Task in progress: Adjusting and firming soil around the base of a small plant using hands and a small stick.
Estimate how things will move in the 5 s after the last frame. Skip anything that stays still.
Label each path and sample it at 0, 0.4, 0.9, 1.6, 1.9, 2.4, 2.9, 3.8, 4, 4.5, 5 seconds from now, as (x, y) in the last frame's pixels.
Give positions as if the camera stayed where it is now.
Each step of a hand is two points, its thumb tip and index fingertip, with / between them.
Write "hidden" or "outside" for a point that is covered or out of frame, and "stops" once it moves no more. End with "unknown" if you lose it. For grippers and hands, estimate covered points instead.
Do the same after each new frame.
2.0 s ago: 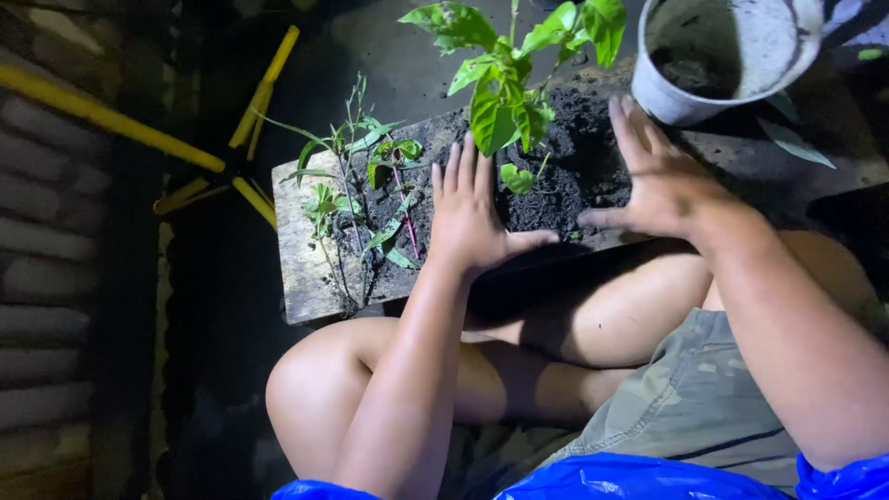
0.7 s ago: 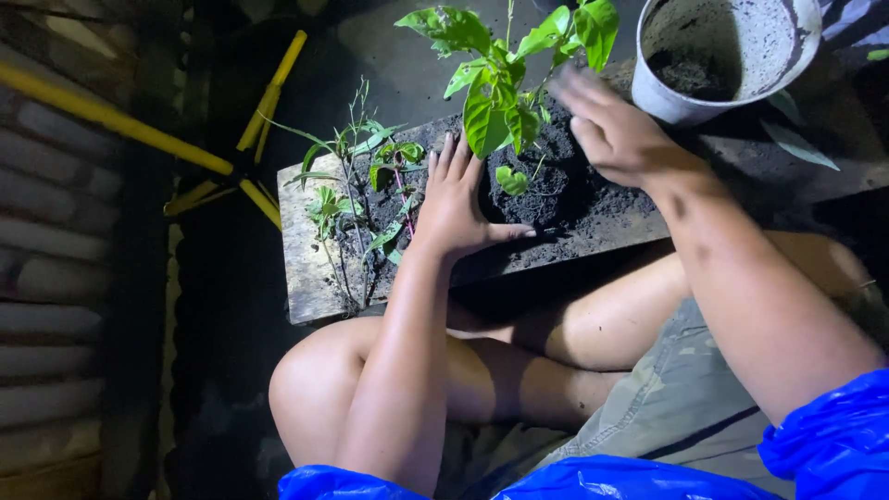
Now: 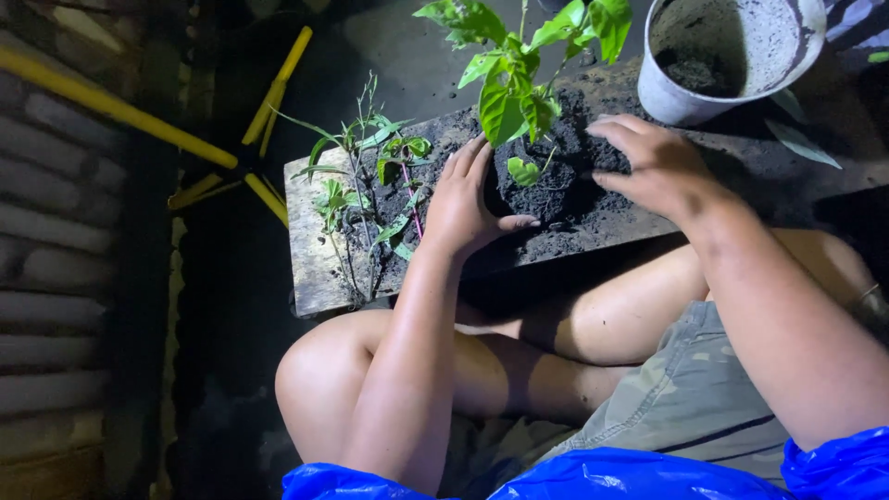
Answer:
left hand: (535, 227)/(492, 138) (534, 226)/(492, 139) (538, 232)/(491, 137) (534, 223)/(497, 134) (532, 227)/(494, 132) (494, 214)/(491, 148) (468, 163)/(471, 131) (488, 162)/(446, 121) (513, 244)/(450, 165) (494, 217)/(485, 156) (482, 175)/(470, 123)
right hand: (595, 177)/(591, 135) (608, 154)/(598, 117) (544, 143)/(531, 128) (563, 205)/(591, 99) (562, 223)/(587, 111) (605, 177)/(588, 132) (608, 168)/(586, 134) (618, 147)/(606, 103) (618, 152)/(624, 87) (610, 163)/(594, 132) (607, 142)/(599, 119)

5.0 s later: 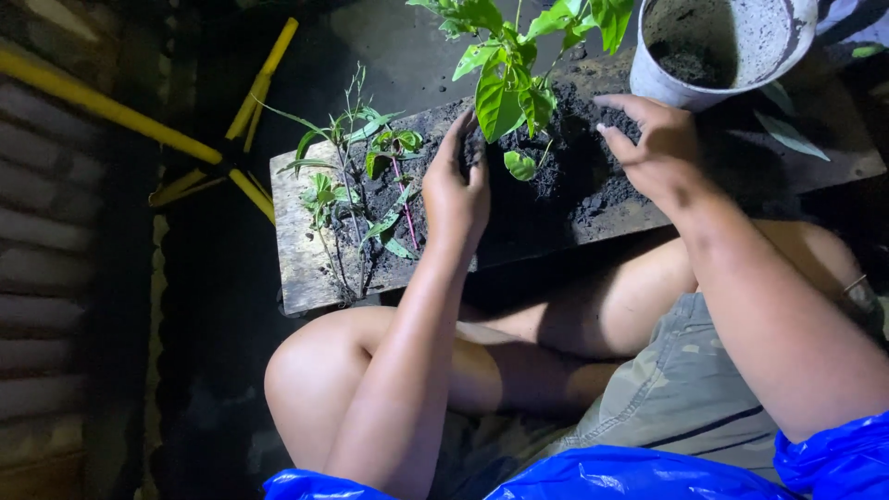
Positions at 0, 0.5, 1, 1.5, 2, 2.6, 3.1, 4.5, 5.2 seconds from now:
mound of dark soil: (542, 169) (546, 178) (537, 178) (538, 172) (549, 162) (560, 162) (562, 171) (537, 164) (540, 167)
left hand: (480, 161)/(468, 106) (572, 202)/(517, 118) (552, 203)/(492, 133) (539, 208)/(461, 127) (536, 208)/(454, 117) (547, 205)/(463, 106) (545, 201)/(474, 97) (546, 217)/(494, 124) (531, 206)/(492, 124)
right hand: (606, 128)/(599, 104) (562, 129)/(551, 57) (548, 171)/(555, 128) (549, 160)/(577, 96) (606, 145)/(632, 98) (568, 103)/(575, 73) (575, 124)/(579, 116) (549, 197)/(548, 119) (567, 194)/(561, 115)

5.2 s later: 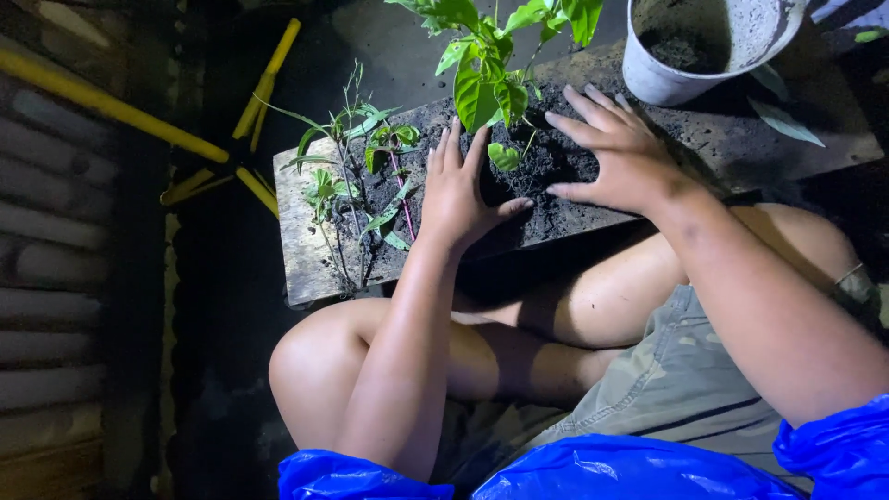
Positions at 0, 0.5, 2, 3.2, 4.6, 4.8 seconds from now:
left hand: (524, 206)/(482, 125) (488, 195)/(482, 128) (551, 215)/(497, 113) (532, 217)/(469, 119) (541, 202)/(480, 108) (542, 193)/(485, 104)
right hand: (559, 193)/(549, 114) (583, 176)/(575, 96) (521, 197)/(530, 122) (552, 194)/(571, 71) (526, 147)/(553, 70) (517, 156)/(519, 94)

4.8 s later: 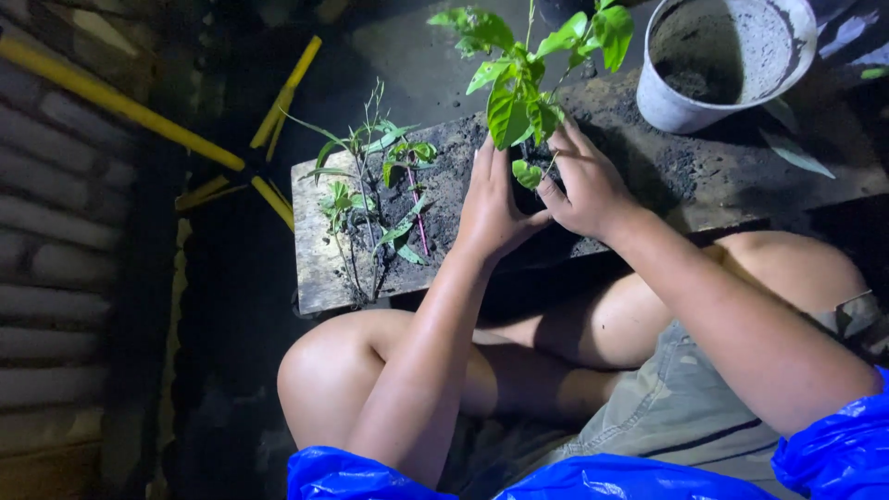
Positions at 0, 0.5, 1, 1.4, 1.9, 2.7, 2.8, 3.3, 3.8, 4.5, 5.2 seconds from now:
left hand: (556, 214)/(505, 127) (560, 221)/(496, 133) (536, 185)/(457, 130) (501, 166)/(460, 141) (435, 175)/(443, 143) (485, 170)/(473, 145) (499, 175)/(477, 148) (467, 170)/(467, 139) (417, 165)/(453, 136) (461, 161)/(446, 135) (450, 152)/(466, 126)
right hand: (534, 177)/(539, 119) (548, 183)/(559, 116) (590, 140)/(608, 99) (580, 173)/(610, 123) (553, 222)/(549, 146) (572, 180)/(547, 120) (563, 182)/(562, 116) (543, 161)/(548, 117) (538, 183)/(551, 122) (577, 160)/(589, 139) (563, 194)/(535, 147)

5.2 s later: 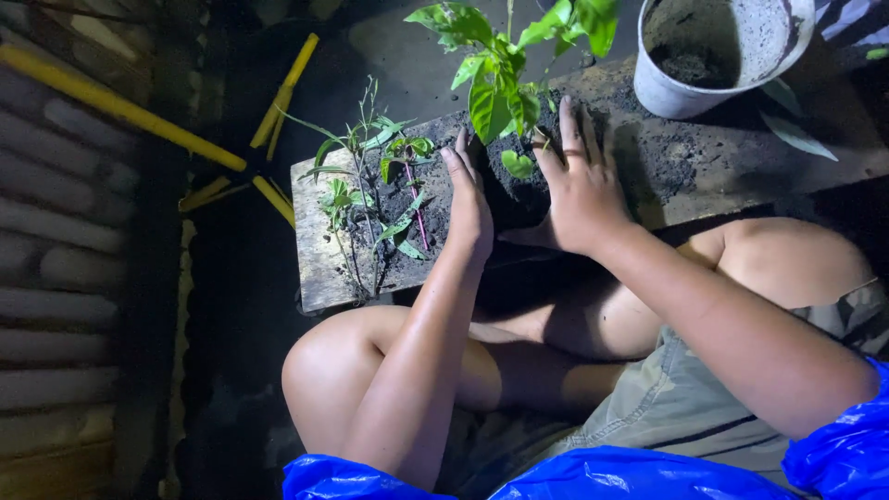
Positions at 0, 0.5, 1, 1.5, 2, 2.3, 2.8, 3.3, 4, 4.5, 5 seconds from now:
mound of dark soil: (520, 175) (528, 171) (540, 172) (545, 184) (545, 187) (551, 191) (538, 190) (533, 190) (534, 192) (539, 188) (544, 181)
left hand: (442, 145)/(459, 117) (466, 147)/(478, 123) (499, 152)/(489, 124) (501, 139)/(494, 118) (521, 151)/(511, 117) (530, 148)/(521, 115) (536, 158)/(529, 126) (548, 177)/(541, 147) (522, 152)/(518, 126) (517, 154)/(514, 128) (507, 154)/(509, 131)
right hand: (562, 183)/(531, 136) (587, 174)/(541, 110) (529, 200)/(562, 83) (587, 136)/(570, 81) (571, 124)/(546, 90) (561, 137)/(562, 125) (553, 147)/(550, 118) (552, 162)/(557, 113) (528, 236)/(544, 139) (527, 233)/(543, 135) (531, 224)/(537, 103)

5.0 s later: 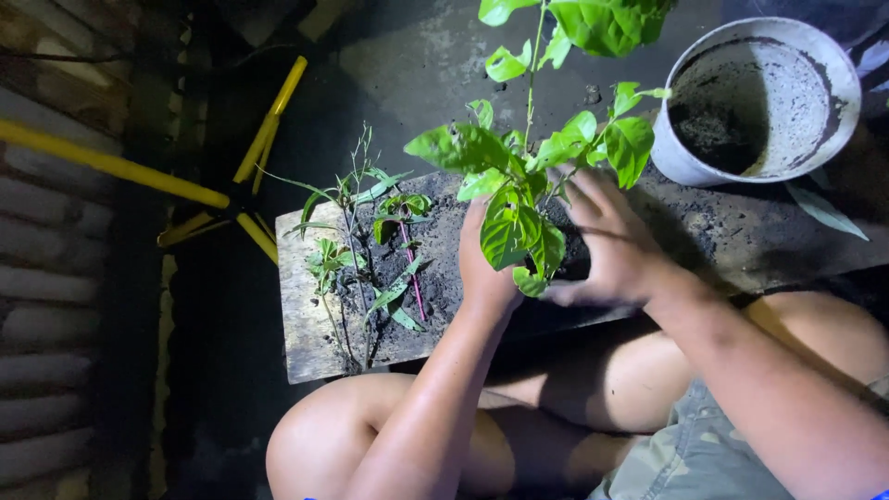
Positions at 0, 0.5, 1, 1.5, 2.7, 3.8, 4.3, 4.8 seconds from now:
mound of dark soil: (550, 253) (546, 258) (554, 258) (556, 254) (547, 235) (542, 235) (540, 238) (535, 239)
left hand: (511, 218)/(513, 189) (518, 229)/(513, 198) (515, 227)/(517, 200) (470, 202)/(498, 164) (491, 214)/(468, 175) (487, 216)/(475, 177) (451, 236)/(416, 219) (417, 241)/(406, 245)
right hand: (535, 303)/(546, 169) (556, 237)/(555, 179) (577, 204)/(557, 164) (596, 202)/(582, 144) (544, 268)/(590, 174) (551, 275)/(574, 177) (530, 292)/(573, 185) (526, 288)/(570, 181)

